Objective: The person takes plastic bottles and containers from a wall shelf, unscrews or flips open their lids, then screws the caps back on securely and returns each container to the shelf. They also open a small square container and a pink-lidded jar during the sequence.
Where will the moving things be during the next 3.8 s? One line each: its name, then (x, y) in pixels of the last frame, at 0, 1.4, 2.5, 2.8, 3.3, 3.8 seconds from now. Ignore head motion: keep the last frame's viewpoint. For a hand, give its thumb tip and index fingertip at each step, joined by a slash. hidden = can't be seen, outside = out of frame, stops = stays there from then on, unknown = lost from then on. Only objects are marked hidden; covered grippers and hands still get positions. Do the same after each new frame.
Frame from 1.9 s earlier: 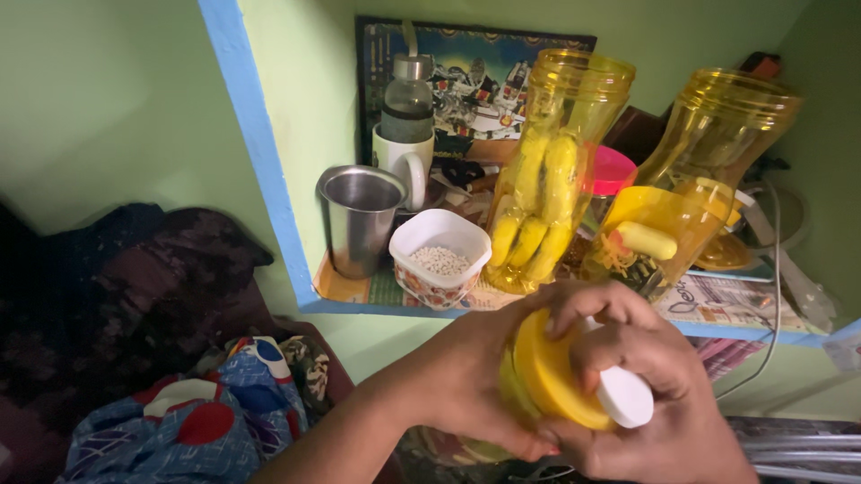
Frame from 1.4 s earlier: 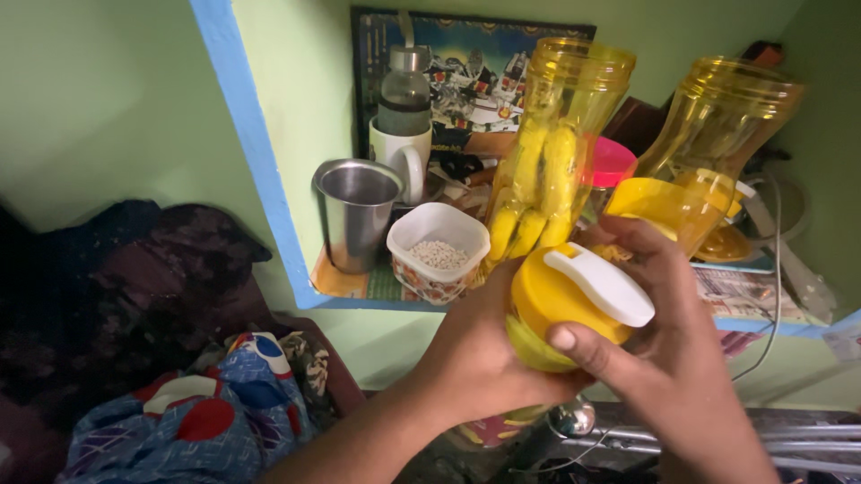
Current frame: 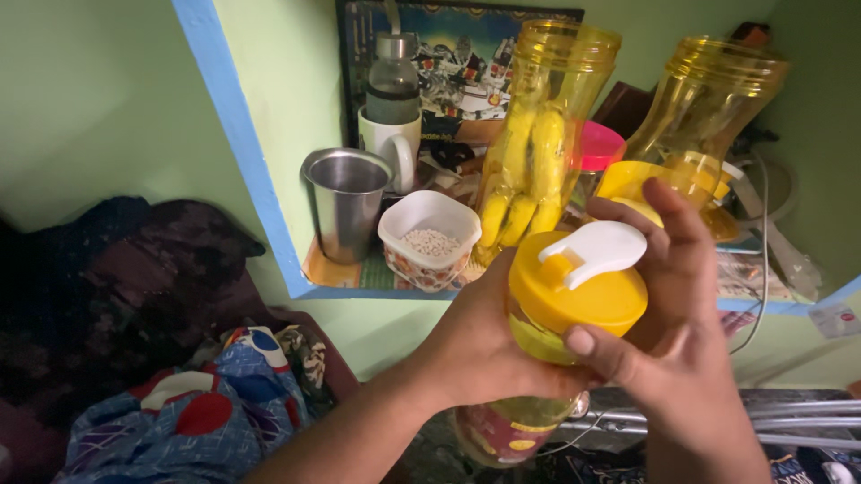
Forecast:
yellow transparent bottle with red label: (527, 376) (531, 358) stops
yellow lid with white flip cap: (579, 280) (570, 267) stops
left hand: (591, 385)/(571, 245) (594, 354)/(562, 235) (592, 356)/(559, 239) (590, 353)/(557, 231) (591, 355)/(562, 232) (594, 360)/(557, 237)
right hand: (561, 342)/(658, 189) (553, 329)/(732, 171) (549, 325)/(679, 183) (534, 323)/(675, 186) (547, 319)/(691, 177) (569, 323)/(697, 179)

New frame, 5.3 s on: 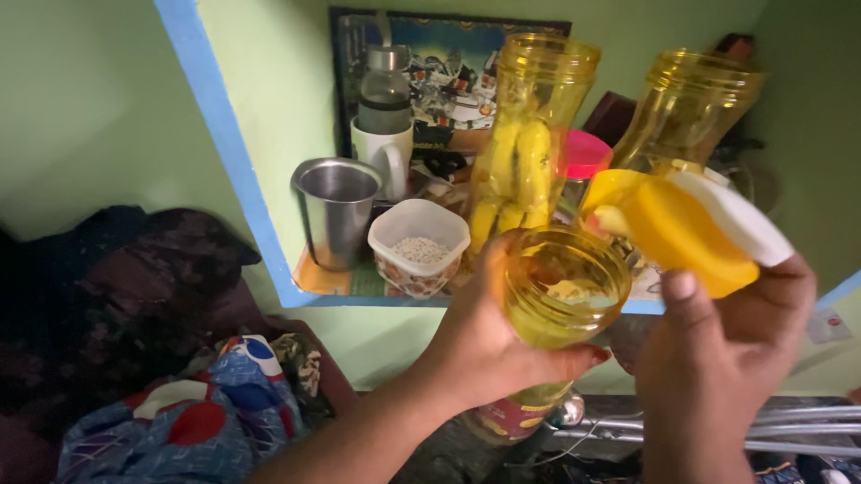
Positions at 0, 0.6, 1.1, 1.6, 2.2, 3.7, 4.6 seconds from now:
yellow transparent bottle with red label: (541, 343) (593, 330) (611, 314) (614, 301) (592, 221) (460, 190) (362, 176)
yellow lid with white flip cap: (700, 235) (740, 181) (693, 165) (682, 170) stops
steel tumbler: (336, 211) (336, 211) (336, 211) (336, 211) (336, 211) (342, 182) hidden
left hand: (597, 359)/(541, 232) (648, 352)/(581, 224) (659, 328)/(585, 213) (668, 312)/(594, 201) (683, 235)/(572, 106) (367, 210)/(336, 177) (312, 239)/(303, 197)
right hand: (681, 270)/(751, 240) (715, 197)/(778, 193) (658, 182)/(713, 167) (706, 191)/(754, 178) (557, 328)/(634, 192) (428, 256)/(519, 192) (344, 286)/(421, 190)

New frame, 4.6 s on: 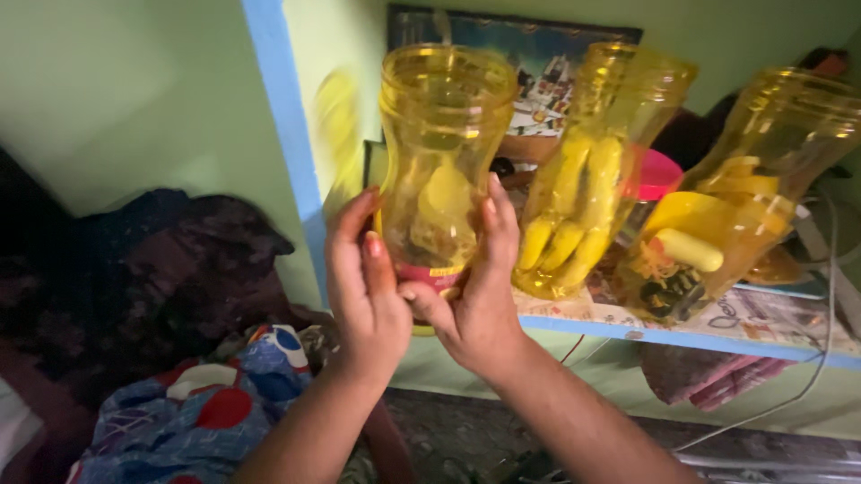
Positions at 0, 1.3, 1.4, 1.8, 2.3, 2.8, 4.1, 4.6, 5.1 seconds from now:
yellow transparent bottle with red label: (436, 181) (393, 170) stops
clear jar with pink lid: (650, 190) (650, 190) (650, 190) (650, 190) (651, 179) (645, 168) (782, 348) (632, 338) (627, 352)
left hand: (376, 241)/(370, 197) (514, 300)/(529, 267) (534, 307)/(554, 271) (606, 292)/(633, 248) (714, 323)/(735, 251) (701, 321)/(721, 258) (718, 442)/(647, 244) (630, 431)/(548, 241) (596, 448)/(562, 263)
right hand: (402, 289)/(492, 200) (585, 253)/(630, 232) (670, 245)/(730, 232) outside (693, 191)/(660, 155) (624, 182)/(598, 140) (734, 423)/(721, 254) (591, 392)/(623, 246) (610, 408)/(626, 257)

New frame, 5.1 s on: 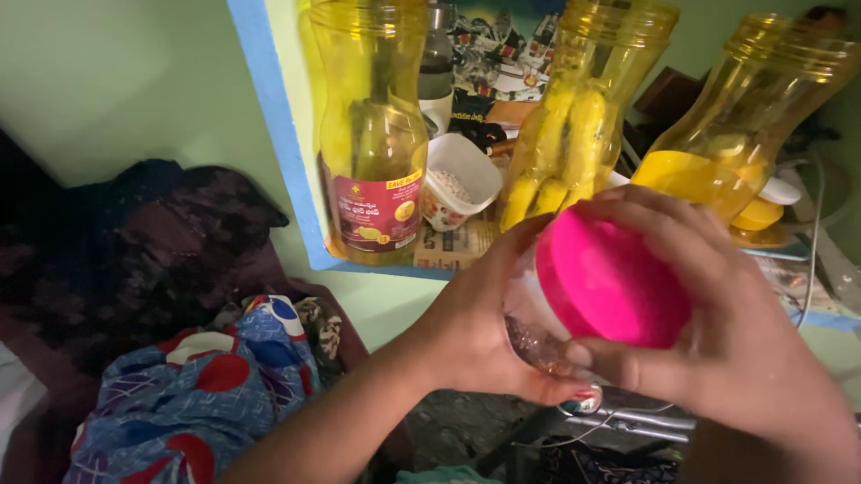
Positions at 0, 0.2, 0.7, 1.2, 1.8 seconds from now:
clear jar with pink lid: (595, 289) (588, 307) (562, 290) (540, 276) (528, 272)
left hand: (577, 400)/(545, 221) (551, 412)/(556, 240) (550, 393)/(553, 240) (511, 364)/(540, 232) (505, 364)/(528, 221)
right hand: (590, 360)/(608, 211) (600, 386)/(587, 228) (567, 344)/(597, 214) (546, 328)/(579, 210) (541, 322)/(577, 189)

